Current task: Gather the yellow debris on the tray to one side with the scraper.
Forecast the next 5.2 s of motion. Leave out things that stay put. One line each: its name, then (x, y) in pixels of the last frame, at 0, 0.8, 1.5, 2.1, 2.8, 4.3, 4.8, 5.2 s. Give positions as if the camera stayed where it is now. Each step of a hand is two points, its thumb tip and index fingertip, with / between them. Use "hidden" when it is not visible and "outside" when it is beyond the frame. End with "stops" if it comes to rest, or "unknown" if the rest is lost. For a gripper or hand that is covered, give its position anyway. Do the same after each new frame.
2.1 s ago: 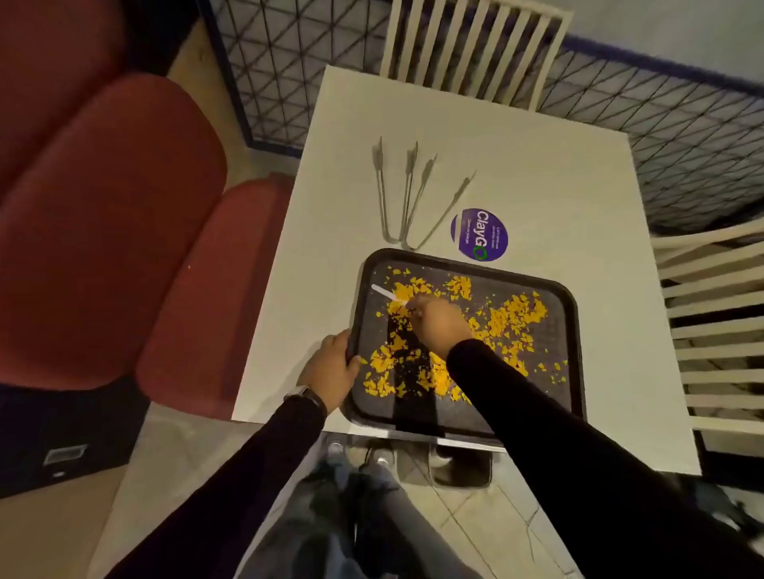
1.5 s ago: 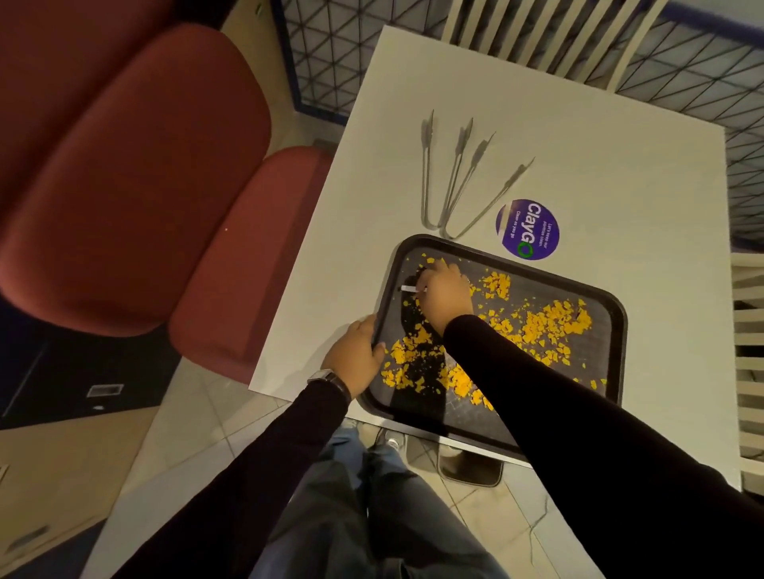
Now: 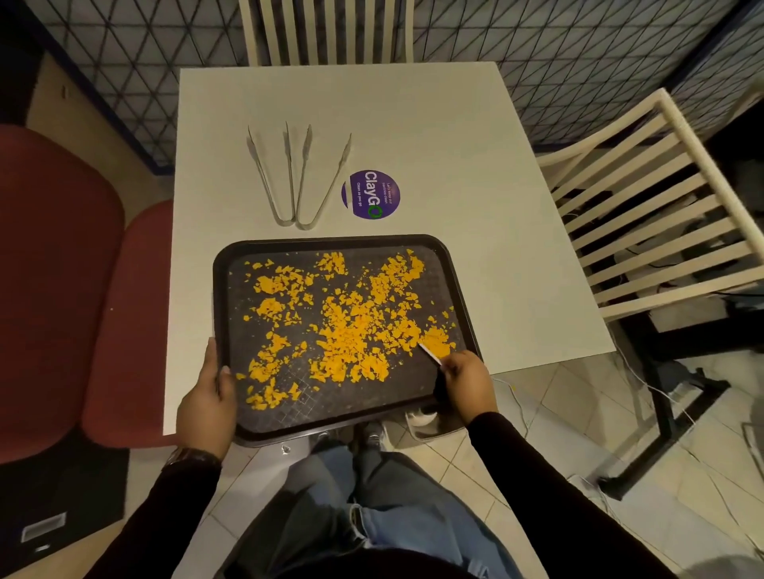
small white scraper: (432, 356) (410, 354) (416, 346) (419, 331) (421, 346) (388, 370) (383, 363) (373, 364)
right hand: (450, 365)/(440, 367) (422, 367)/(417, 367) (430, 356)/(425, 357) (435, 333)/(429, 330) (440, 349)/(432, 345) (407, 382)/(401, 376) (399, 367)/(396, 369) (393, 370)/(389, 371)

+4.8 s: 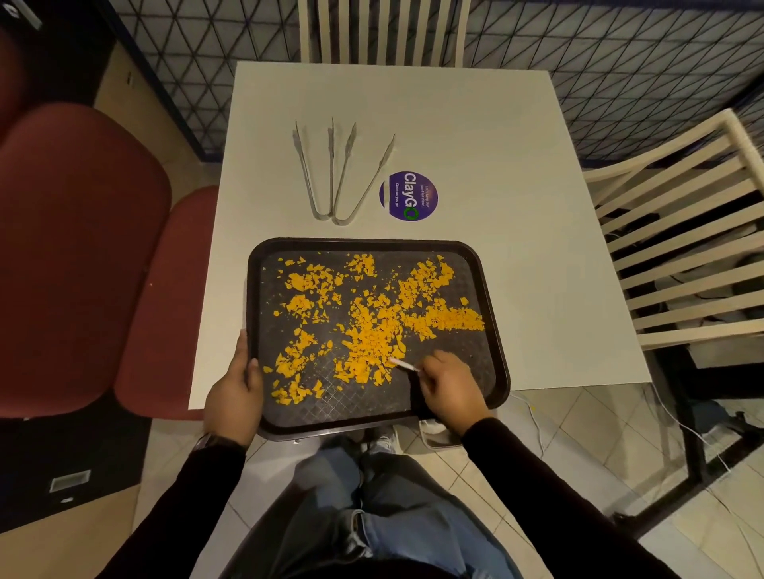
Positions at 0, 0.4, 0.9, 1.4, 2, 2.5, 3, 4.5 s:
small white scraper: (406, 365) (395, 365) (402, 365) (417, 323) (417, 322) (415, 340) (421, 331) (383, 330)
right hand: (421, 371)/(418, 373) (415, 374)/(410, 374) (421, 370)/(413, 368) (431, 329)/(428, 334) (433, 328)/(428, 331) (432, 345)/(430, 351) (441, 335)/(437, 339) (402, 336)/(395, 338)

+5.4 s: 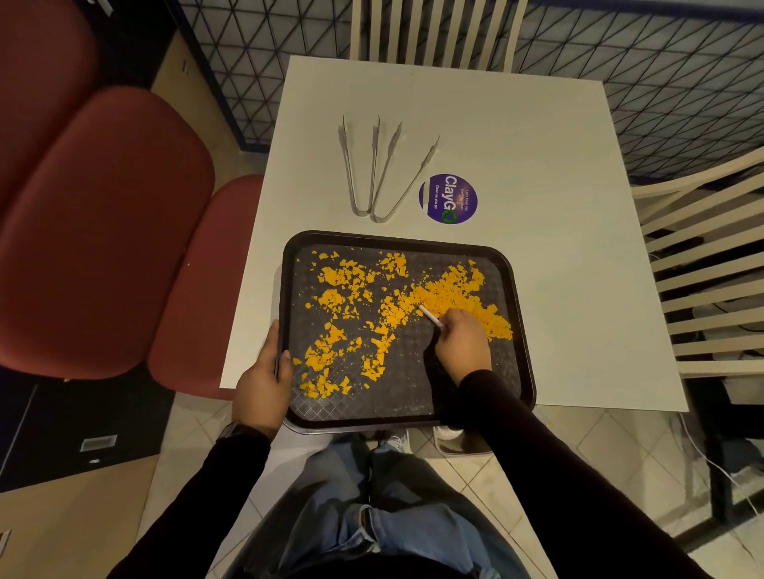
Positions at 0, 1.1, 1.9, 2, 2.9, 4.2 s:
small white scraper: (431, 316) (424, 321) (395, 402) (402, 384) (436, 355) (459, 359)
right hand: (447, 329)/(443, 329) (440, 333)/(436, 339) (418, 418)/(408, 410) (420, 403)/(416, 397) (453, 369)/(449, 377) (478, 370)/(471, 369)

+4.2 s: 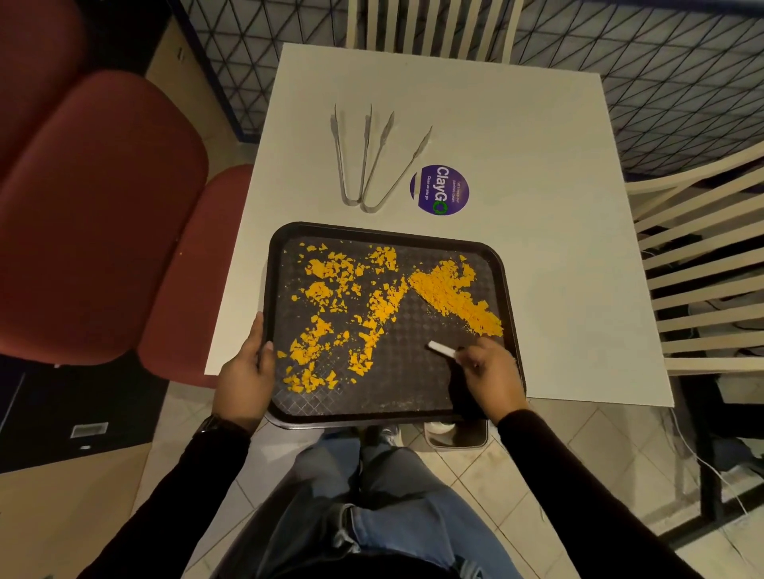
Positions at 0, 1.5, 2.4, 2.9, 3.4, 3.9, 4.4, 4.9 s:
small white scraper: (444, 350) (376, 321) (390, 309) (399, 305) (335, 392) (330, 352) (331, 378) (335, 410)
right hand: (462, 361)/(455, 360) (396, 335)/(390, 339) (406, 322)/(399, 321) (412, 321)/(405, 320) (363, 394)/(351, 393) (351, 364)/(341, 361) (356, 387)/(344, 381) (357, 396)/(350, 401)

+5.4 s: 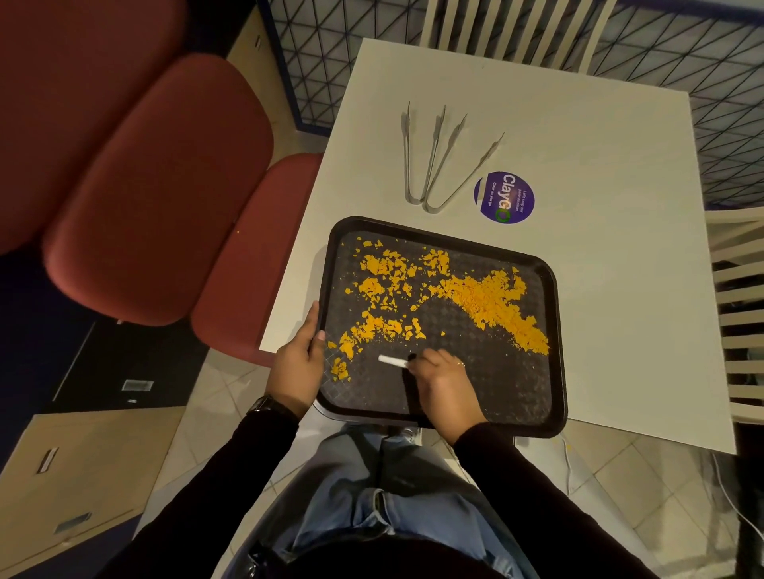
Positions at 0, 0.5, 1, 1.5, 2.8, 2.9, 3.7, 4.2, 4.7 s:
small white scraper: (395, 362) (365, 399) (354, 350) (347, 329) (390, 372) (393, 383) (426, 360) (459, 308) (465, 333)
yellow debris: (443, 301) (443, 301) (441, 298) (441, 299) (451, 291) (451, 291) (451, 291) (457, 289) (456, 287)
right hand: (418, 383)/(407, 375) (391, 415)/(377, 402) (375, 367)/(365, 357) (365, 346)/(360, 343) (411, 393)/(406, 382) (413, 405)/(406, 391) (446, 381)/(442, 375) (473, 323)/(467, 323) (481, 349)/(475, 348)

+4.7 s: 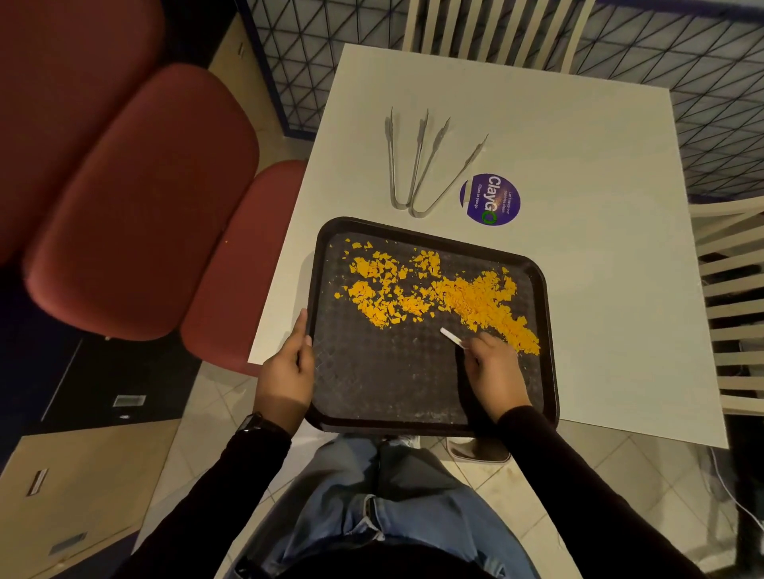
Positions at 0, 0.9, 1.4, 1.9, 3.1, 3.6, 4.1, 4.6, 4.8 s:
small white scraper: (454, 338) (383, 343) (435, 298) (391, 312) (334, 298) (382, 271) (335, 251) (381, 242) (335, 274)
yellow debris: (443, 294) (443, 294) (447, 293) (445, 291) (447, 287) (452, 286) (452, 286) (459, 288) (459, 290)
right hand: (470, 354)/(464, 353) (402, 361)/(395, 353) (447, 314)/(440, 314) (401, 330)/(395, 323) (348, 317)/(342, 308) (388, 291)/(385, 280) (339, 269)/(337, 271) (383, 260)/(380, 272) (344, 291)/(340, 282)

